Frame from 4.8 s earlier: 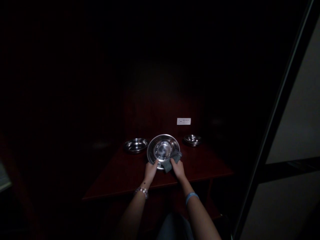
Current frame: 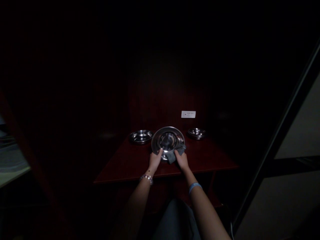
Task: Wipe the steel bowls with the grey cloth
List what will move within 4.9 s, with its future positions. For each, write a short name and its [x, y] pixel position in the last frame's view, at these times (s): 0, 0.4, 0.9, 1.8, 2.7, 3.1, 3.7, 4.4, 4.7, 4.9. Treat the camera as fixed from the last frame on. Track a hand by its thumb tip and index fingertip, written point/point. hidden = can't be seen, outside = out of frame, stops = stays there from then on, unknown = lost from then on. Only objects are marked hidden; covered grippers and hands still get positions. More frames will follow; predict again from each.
left hand: [163, 150]/[162, 148] [163, 151]/[162, 147] [164, 151]/[162, 148] [163, 150]/[162, 147] [172, 154]/[169, 148] [167, 151]/[167, 151] [162, 147]/[163, 146] [170, 154]/[168, 150] [169, 154]/[168, 149] [167, 152]/[167, 151]

